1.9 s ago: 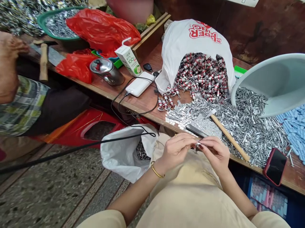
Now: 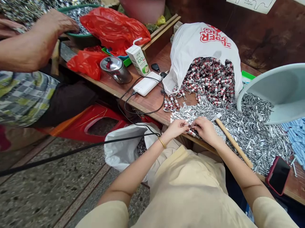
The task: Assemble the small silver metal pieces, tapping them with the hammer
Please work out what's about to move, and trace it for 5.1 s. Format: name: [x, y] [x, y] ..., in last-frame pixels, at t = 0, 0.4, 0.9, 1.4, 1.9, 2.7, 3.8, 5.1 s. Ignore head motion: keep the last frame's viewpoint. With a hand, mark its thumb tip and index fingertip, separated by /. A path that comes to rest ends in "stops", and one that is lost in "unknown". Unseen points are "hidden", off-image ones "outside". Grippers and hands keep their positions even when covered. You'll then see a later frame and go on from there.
wooden-handled hammer: [233, 141] [233, 141] [233, 141] [234, 140] [223, 146] [225, 143] [220, 149] [221, 149]
right hand: [194, 126]/[192, 128] [195, 127]/[192, 129] [208, 129]/[207, 126] [229, 139]/[225, 134] [218, 145]/[210, 133] [222, 145]/[215, 131] [217, 147]/[210, 134] [218, 147]/[210, 134]

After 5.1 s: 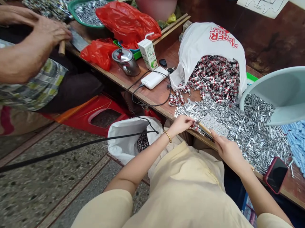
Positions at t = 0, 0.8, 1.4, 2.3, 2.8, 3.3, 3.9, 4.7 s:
wooden-handled hammer: [222, 144] [234, 142] stops
red and silver metal keychain: [196, 127] [210, 135] [207, 130] [202, 127] [204, 125] [208, 129] [213, 140] [207, 137]
left hand: [192, 124]/[196, 125] [207, 133]/[212, 128] [204, 128]/[207, 128] [201, 126]/[204, 126] [201, 126]/[204, 125] [204, 128]/[207, 127] [210, 142]/[216, 143] [204, 132]/[204, 133]
right hand: [219, 142]/[212, 130] [216, 135]/[211, 138] [247, 129]/[243, 128] [205, 125]/[203, 127] [205, 126]/[203, 128] [209, 129]/[207, 126] [220, 140]/[215, 139] [248, 125]/[248, 129]

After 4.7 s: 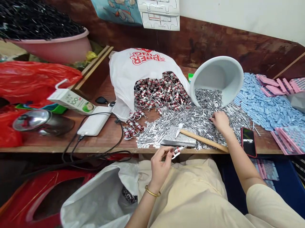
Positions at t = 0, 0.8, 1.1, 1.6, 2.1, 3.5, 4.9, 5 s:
wooden-handled hammer: [202, 139] [202, 139] [202, 139] [202, 139] [202, 139] [196, 150] stops
red and silver metal keychain: [177, 152] [164, 149] [160, 149] [161, 147] [161, 146] [164, 146] stops
left hand: [171, 150]/[173, 151] [159, 148]/[159, 150] [157, 149]/[157, 149] [159, 147]/[158, 148] [159, 146]/[159, 148] stops
right hand: [211, 116]/[213, 119] [176, 135]/[179, 134] [163, 143]/[163, 144] [161, 142]/[160, 145] [162, 143]/[163, 145] [185, 149]/[176, 141] stops

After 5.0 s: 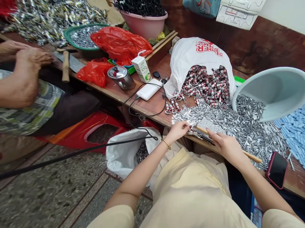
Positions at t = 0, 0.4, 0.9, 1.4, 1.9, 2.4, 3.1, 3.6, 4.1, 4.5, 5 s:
wooden-handled hammer: [226, 144] [228, 147] [226, 141] [226, 141] [230, 141] [235, 142] [229, 141] [224, 145] [226, 143] [224, 147] [232, 144]
red and silver metal keychain: [192, 129] [192, 130] [193, 130] [193, 130] [203, 140] [209, 140] [193, 129] [192, 130] [192, 130] [192, 130] [194, 133]
left hand: [188, 128]/[189, 130] [186, 128]/[191, 126] [187, 128]/[193, 126] [188, 128]/[192, 126] [192, 138]/[195, 138] [208, 145]/[207, 137] [194, 127]/[191, 125] [192, 127]/[191, 125] [192, 127]/[191, 125] [191, 128]/[191, 126] [191, 132]/[193, 124]
right hand: [212, 139]/[205, 130] [215, 140]/[209, 131] [213, 137]/[206, 128] [215, 137]/[208, 129] [217, 141]/[216, 132] [212, 145]/[209, 140] [223, 138]/[221, 136] [217, 143]/[210, 133] [219, 142]/[211, 132] [217, 142]/[209, 133] [226, 141]/[221, 133]

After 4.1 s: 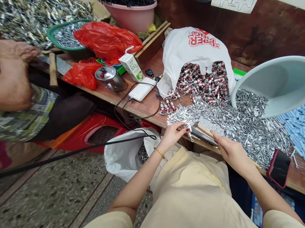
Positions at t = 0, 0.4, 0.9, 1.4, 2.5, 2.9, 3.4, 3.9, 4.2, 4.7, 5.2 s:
wooden-handled hammer: [224, 144] [222, 148] [231, 144] [230, 141] stops
red and silver metal keychain: [188, 131] [188, 131] [188, 137] [200, 142] hidden hidden hidden hidden hidden hidden hidden
red and silver metal keychain: hidden hidden hidden hidden hidden hidden [173, 99] [168, 104] [180, 122] [175, 125] [194, 134]
left hand: [188, 128]/[188, 126] [187, 130]/[187, 126] [185, 137]/[188, 126] [195, 141]/[195, 141] [176, 135]/[179, 135] [177, 96]/[175, 88] [177, 101]/[175, 96] [175, 102]/[177, 99] [184, 124]/[183, 119] [178, 127]/[179, 123] [189, 134]/[191, 130]
right hand: [216, 143]/[208, 133] [215, 143]/[207, 134] [224, 141]/[219, 133] [208, 144]/[205, 134] [207, 134]/[203, 131] [208, 133]/[204, 131] [208, 133]/[204, 131] [216, 129]/[211, 126] [195, 114]/[193, 115] [194, 109]/[192, 110] [203, 133]/[200, 134]

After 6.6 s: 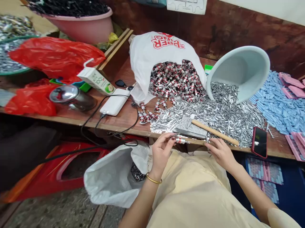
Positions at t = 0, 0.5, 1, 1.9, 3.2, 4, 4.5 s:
red and silver metal keychain: [180, 139] [182, 139] [201, 135] [186, 137] [173, 141] [173, 137] [177, 139]
left hand: [175, 138]/[177, 136] [178, 136]/[176, 133] [196, 135]/[194, 132] [180, 138]/[183, 139] [172, 138]/[173, 141] [170, 135]/[170, 136] [174, 136]/[174, 138]
right hand: [212, 149]/[207, 144] [229, 132]/[222, 129] [216, 133]/[215, 124] [186, 140]/[184, 135] [191, 109]/[190, 111] [186, 113]/[186, 113] [183, 132]/[183, 130]

